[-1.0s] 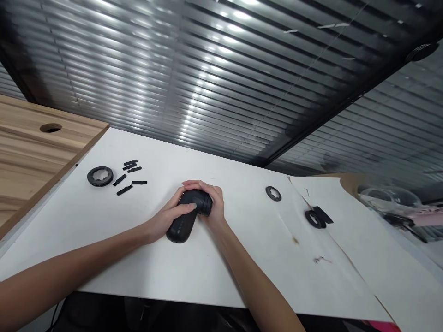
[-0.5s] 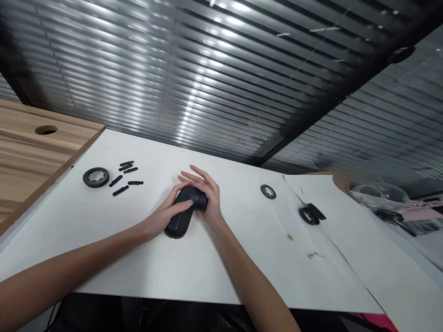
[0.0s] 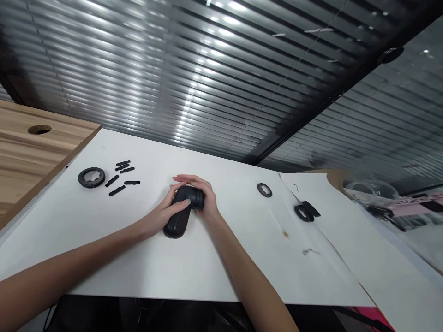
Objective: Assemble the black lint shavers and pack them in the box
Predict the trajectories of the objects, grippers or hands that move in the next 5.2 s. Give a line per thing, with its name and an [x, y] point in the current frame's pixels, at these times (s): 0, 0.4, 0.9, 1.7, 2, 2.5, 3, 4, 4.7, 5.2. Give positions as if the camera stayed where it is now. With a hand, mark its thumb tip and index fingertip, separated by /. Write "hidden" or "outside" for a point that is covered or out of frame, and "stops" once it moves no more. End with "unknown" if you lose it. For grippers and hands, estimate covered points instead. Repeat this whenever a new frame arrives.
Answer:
black lint shaver body: [182, 208] [181, 211] [178, 210] [177, 200] [173, 189] [171, 189] [173, 191] [183, 191] [196, 218] [193, 224]
left hand: [188, 197]/[188, 185] [186, 201]/[190, 190] [185, 199]/[190, 190] [183, 191]/[182, 175] [178, 183]/[174, 166] [176, 179]/[174, 166] [178, 187]/[175, 169] [184, 206]/[185, 182] [178, 216]/[200, 227] [185, 223]/[197, 228]
right hand: [192, 183]/[180, 178] [192, 186]/[179, 185] [196, 188]/[180, 188] [195, 179]/[187, 176] [190, 174]/[186, 178] [189, 180]/[187, 170] [191, 175]/[186, 176] [202, 167]/[186, 172] [210, 174]/[196, 190] [208, 176]/[193, 196]

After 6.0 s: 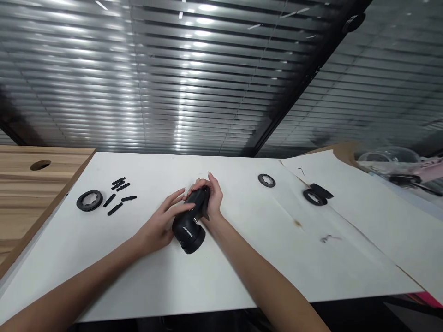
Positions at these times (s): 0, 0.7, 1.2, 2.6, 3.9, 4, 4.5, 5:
black lint shaver body: [190, 220] [186, 204] [172, 196] [157, 186] [155, 184] [156, 184] [163, 189] [153, 185]
dark translucent lint container: [204, 209] [202, 204] [203, 197] [186, 186] [185, 186] [188, 183] [188, 183] [195, 179]
left hand: [177, 221]/[192, 202] [183, 208]/[188, 199] [166, 198]/[175, 199] [157, 190]/[166, 183] [155, 186]/[161, 182] [156, 187]/[163, 182] [162, 192]/[170, 190] [152, 189]/[166, 184]
right hand: [209, 171]/[197, 191] [218, 166]/[199, 184] [223, 163]/[213, 188] [181, 180]/[186, 177] [182, 182]/[184, 175] [184, 179]/[190, 174] [186, 174]/[194, 176] [196, 171]/[196, 174]

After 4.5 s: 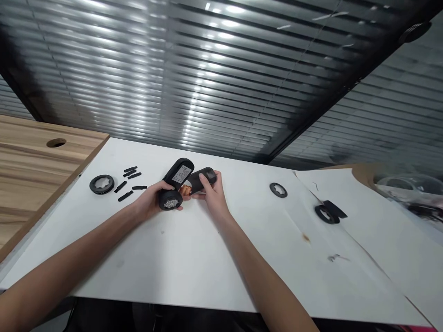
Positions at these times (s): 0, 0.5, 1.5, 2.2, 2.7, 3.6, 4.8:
black lint shaver body: [175, 184] [167, 178] [170, 181] [177, 195] [161, 175] [171, 182] [167, 177]
dark translucent lint container: [201, 181] [209, 178] [197, 189] [195, 197] [194, 187] [192, 189] [191, 184]
left hand: [175, 186]/[182, 186] [166, 182]/[180, 179] [170, 184]/[181, 181] [173, 202]/[186, 187] [161, 183]/[173, 172] [170, 186]/[183, 180] [168, 177]/[176, 178]
right hand: [200, 172]/[207, 175] [211, 170]/[210, 173] [194, 186]/[205, 180] [183, 193]/[181, 185] [188, 183]/[199, 181] [184, 190]/[192, 179] [183, 189]/[184, 176]

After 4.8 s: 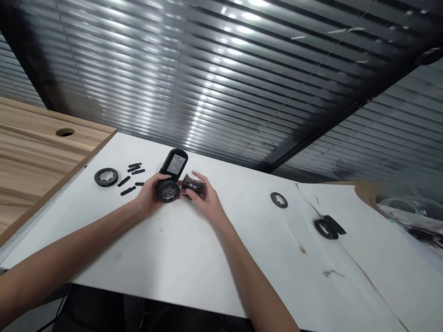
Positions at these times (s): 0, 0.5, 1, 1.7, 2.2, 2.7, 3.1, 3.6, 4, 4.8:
black lint shaver body: [171, 176] [176, 181] [180, 184] [180, 179] [178, 180] [181, 181] [183, 184] stops
dark translucent lint container: [194, 185] [210, 179] [221, 177] [218, 174] [196, 178] [194, 188] [195, 191] [193, 192] [193, 193] hidden
left hand: [172, 176]/[180, 177] [171, 171]/[182, 178] [170, 176]/[185, 180] [169, 173]/[189, 183] [161, 166]/[189, 189] [164, 165]/[191, 189] [167, 168]/[192, 194] [165, 167]/[179, 208] [166, 167]/[182, 209] [177, 168]/[179, 188]
right hand: [186, 189]/[187, 177] [207, 173]/[202, 180] [237, 171]/[216, 168] [228, 166]/[209, 175] [201, 176]/[196, 184] [189, 185]/[189, 183] [190, 186]/[187, 184] [180, 198]/[185, 185] [181, 199]/[186, 189] [192, 182]/[193, 197]

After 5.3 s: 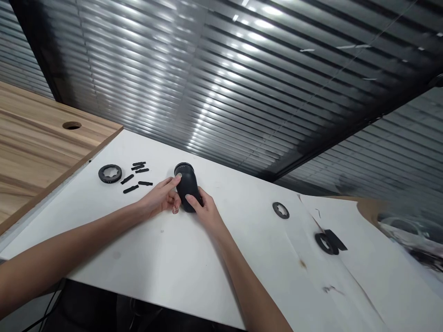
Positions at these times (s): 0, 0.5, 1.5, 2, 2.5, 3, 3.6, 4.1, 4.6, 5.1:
black lint shaver body: [188, 186] [186, 184] [174, 173] stops
left hand: [184, 172]/[179, 187] [186, 173]/[181, 190] [170, 163]/[174, 173] [172, 163]/[175, 176] [175, 163]/[175, 177] [175, 164]/[174, 177] [175, 165]/[174, 177] [176, 166]/[172, 178] [176, 165]/[175, 178] [176, 166]/[177, 175]
right hand: [186, 193]/[184, 195] [188, 192]/[185, 195] [185, 196]/[183, 181] [190, 197]/[183, 183] [192, 196]/[180, 186] [192, 196]/[181, 185] [191, 196]/[181, 187] [191, 196]/[181, 183] [189, 198]/[186, 180] [198, 191]/[204, 174]

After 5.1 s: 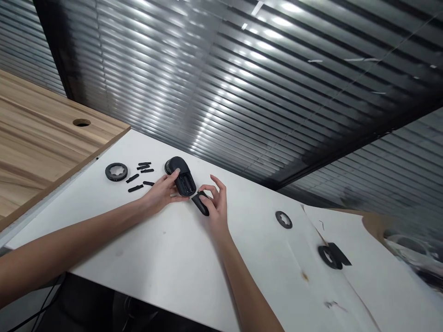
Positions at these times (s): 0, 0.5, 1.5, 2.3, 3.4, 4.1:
black lint shaver body: [181, 177] [184, 182] [185, 182] [187, 186] [199, 191] [197, 194]
left hand: [181, 168]/[182, 177] [186, 173]/[185, 181] [187, 174]/[179, 183] [189, 176]/[182, 185] [201, 220]/[193, 197] [204, 230]/[194, 199]
right hand: [201, 195]/[209, 178] [194, 195]/[199, 178] [190, 194]/[195, 184] [188, 198]/[191, 194] unknown

